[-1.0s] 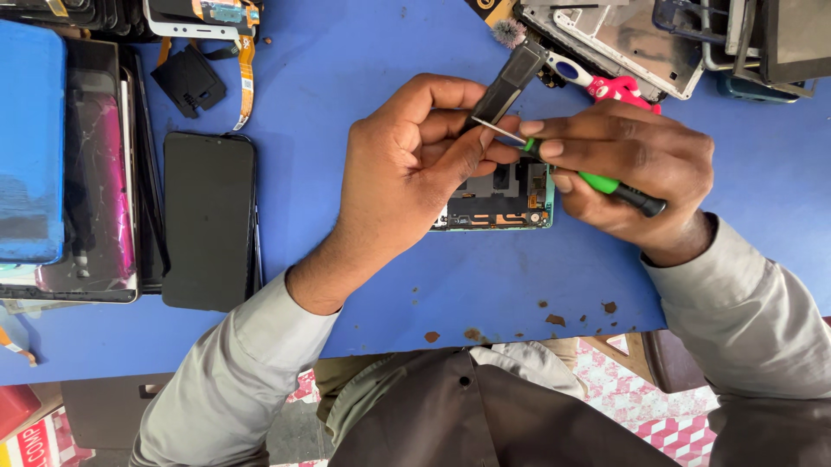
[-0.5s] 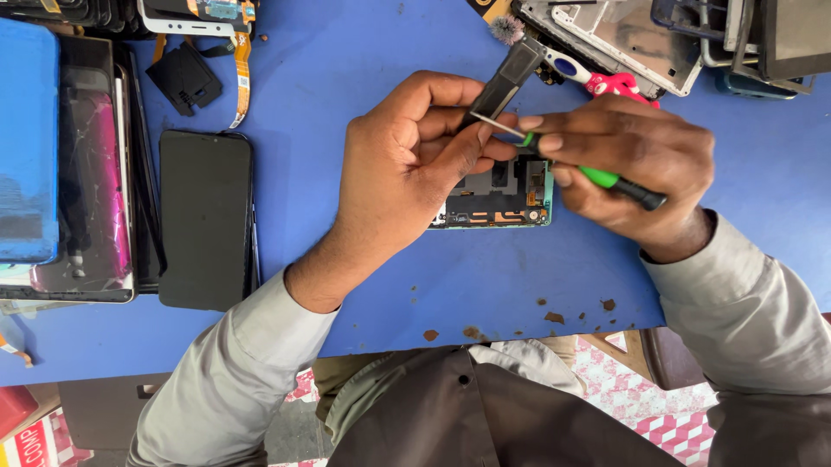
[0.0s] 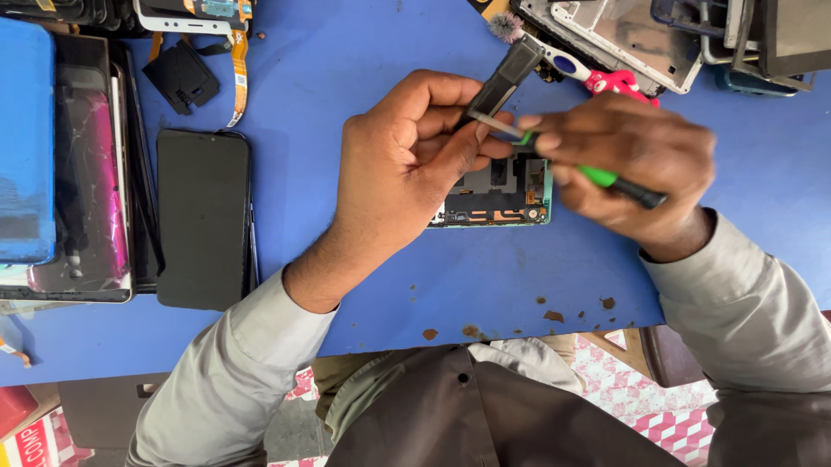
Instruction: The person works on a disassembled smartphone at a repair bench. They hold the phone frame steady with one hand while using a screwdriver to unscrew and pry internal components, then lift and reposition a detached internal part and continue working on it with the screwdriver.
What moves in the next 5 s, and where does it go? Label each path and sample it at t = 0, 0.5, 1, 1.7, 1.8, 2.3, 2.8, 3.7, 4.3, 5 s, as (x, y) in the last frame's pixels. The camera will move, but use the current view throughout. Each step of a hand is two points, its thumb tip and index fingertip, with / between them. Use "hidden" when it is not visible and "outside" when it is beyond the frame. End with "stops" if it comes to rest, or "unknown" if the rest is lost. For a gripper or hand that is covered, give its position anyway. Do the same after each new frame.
black phone speaker module: (501, 83) (499, 87) (498, 86) (499, 87) (498, 87) (490, 97) (492, 95) (502, 94) (499, 89) (496, 87)

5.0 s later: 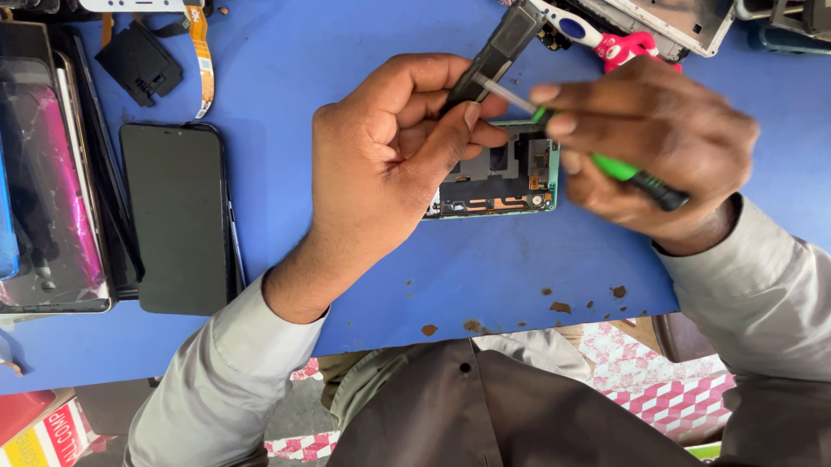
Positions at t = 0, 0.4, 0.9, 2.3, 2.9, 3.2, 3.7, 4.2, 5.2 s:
green and black screwdriver: (605, 163) (588, 176) (600, 166) (527, 161) (491, 183) (486, 177) (501, 155) (503, 181) (451, 163)
black phone speaker module: (495, 57) (491, 59) (492, 59) (381, 57) (386, 25) (383, 31) (402, 3) (408, 58) hidden
left hand: (470, 105)/(472, 73) (470, 106)/(473, 71) (469, 106)/(472, 69) (368, 62)/(366, 63) (380, 28)/(375, 35) (377, 17)/(371, 30) (386, 30)/outside (373, 69)/(392, 30) unknown
right hand: (555, 134)/(564, 126) (560, 134)/(559, 128) (567, 127)/(571, 117) (502, 182)/(503, 144) (438, 178)/(444, 147) (441, 163)/(434, 128) (458, 136)/(452, 103) (465, 152)/(466, 118) (448, 128)/(429, 105)

